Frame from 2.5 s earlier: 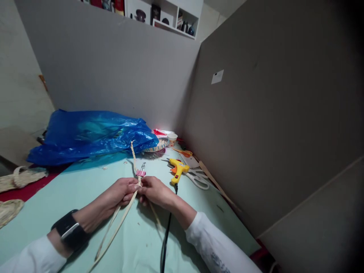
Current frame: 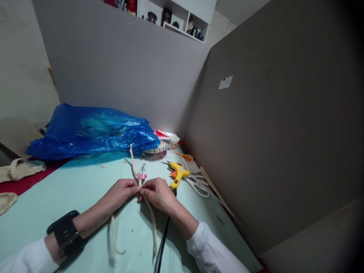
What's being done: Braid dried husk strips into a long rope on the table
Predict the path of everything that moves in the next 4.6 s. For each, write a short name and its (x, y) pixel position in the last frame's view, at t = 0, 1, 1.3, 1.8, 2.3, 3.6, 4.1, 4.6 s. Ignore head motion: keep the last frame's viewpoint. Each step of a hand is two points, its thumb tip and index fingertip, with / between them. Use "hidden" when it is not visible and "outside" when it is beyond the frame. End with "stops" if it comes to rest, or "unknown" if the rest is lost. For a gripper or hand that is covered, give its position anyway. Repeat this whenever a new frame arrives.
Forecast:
left hand: (141, 189)/(136, 196) (140, 193)/(138, 195) (140, 194)/(135, 199) (133, 190)/(129, 203) (130, 210)/(141, 207) (143, 191)/(134, 196) (141, 193)/(131, 198) (141, 194)/(134, 200)
right hand: (143, 192)/(137, 199) (136, 194)/(135, 196) (139, 191)/(139, 198) (141, 191)/(137, 200) (143, 192)/(138, 199) (146, 194)/(141, 200) (135, 217)/(131, 211) (141, 187)/(138, 196)

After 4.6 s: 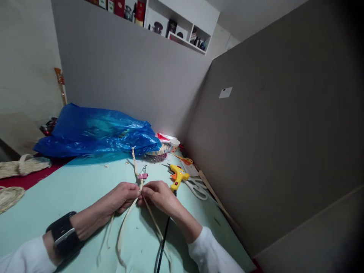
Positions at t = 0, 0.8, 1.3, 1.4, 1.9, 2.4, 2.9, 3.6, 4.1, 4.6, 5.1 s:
left hand: (143, 193)/(137, 198) (141, 195)/(134, 207) (141, 207)/(145, 213) (143, 199)/(138, 210) (146, 190)/(144, 191) (148, 188)/(145, 197) (149, 188)/(140, 199) (143, 196)/(138, 198) (139, 194)/(136, 202) (141, 201)/(146, 202) (137, 190)/(140, 195)
right hand: (144, 187)/(140, 195) (144, 196)/(146, 204) (143, 194)/(137, 199) (142, 194)/(139, 200) (142, 196)/(136, 202) (144, 201)/(142, 203) (146, 189)/(142, 191) (142, 194)/(143, 203) (141, 195)/(143, 206) (140, 195)/(142, 206) (135, 193)/(143, 202)

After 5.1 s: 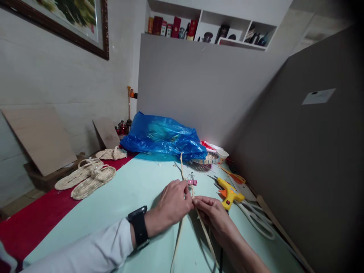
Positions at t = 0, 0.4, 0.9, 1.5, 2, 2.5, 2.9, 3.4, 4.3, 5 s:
left hand: (190, 196)/(191, 201) (195, 204)/(193, 202) (194, 204)/(188, 213) (195, 202)/(192, 210) (201, 208)/(194, 211) (194, 204)/(187, 208) (194, 212)/(190, 223) (191, 197)/(185, 204) (197, 207)/(191, 213) (200, 208)/(193, 213)
right hand: (190, 199)/(195, 210) (192, 201)/(194, 209) (197, 205)/(194, 218) (188, 222)/(181, 219) (196, 200)/(190, 200) (193, 203)/(194, 213) (195, 206)/(196, 217) (193, 203)/(189, 207) (189, 219)/(186, 215) (192, 200)/(188, 206)

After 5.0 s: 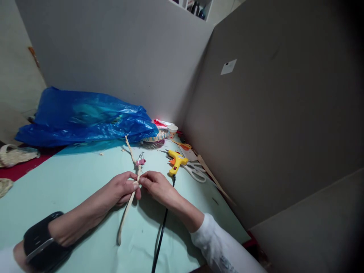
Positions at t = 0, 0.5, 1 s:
left hand: (143, 184)/(139, 191) (137, 183)/(130, 198) (143, 193)/(138, 204)
right hand: (138, 180)/(136, 186) (141, 185)/(139, 194) (138, 183)/(136, 186)

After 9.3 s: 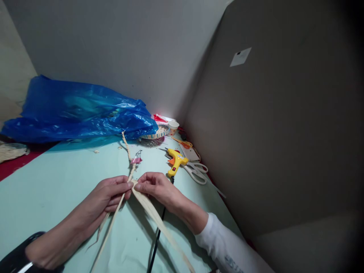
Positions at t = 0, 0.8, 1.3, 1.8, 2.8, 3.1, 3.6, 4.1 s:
braided husk rope: (131, 174) (133, 174) (133, 175) (133, 176) (136, 177) (137, 176) (139, 178) (136, 176)
wide dried husk strip: (158, 221) (173, 221) (173, 229) (171, 230) (169, 253) (176, 262) (151, 229) (132, 204)
left hand: (138, 188)/(132, 190) (141, 182)/(134, 189) (137, 188)/(133, 191) (136, 185)/(131, 194) (137, 190)/(131, 195) (141, 187)/(136, 193) (141, 192)/(137, 196) (140, 189)/(133, 194)
right hand: (128, 188)/(138, 188) (132, 193)/(138, 185) (132, 191)/(133, 191) (135, 192)/(132, 202) (140, 197)/(139, 202) (140, 198)/(137, 201) (140, 203)/(136, 204) (121, 216)/(130, 198)

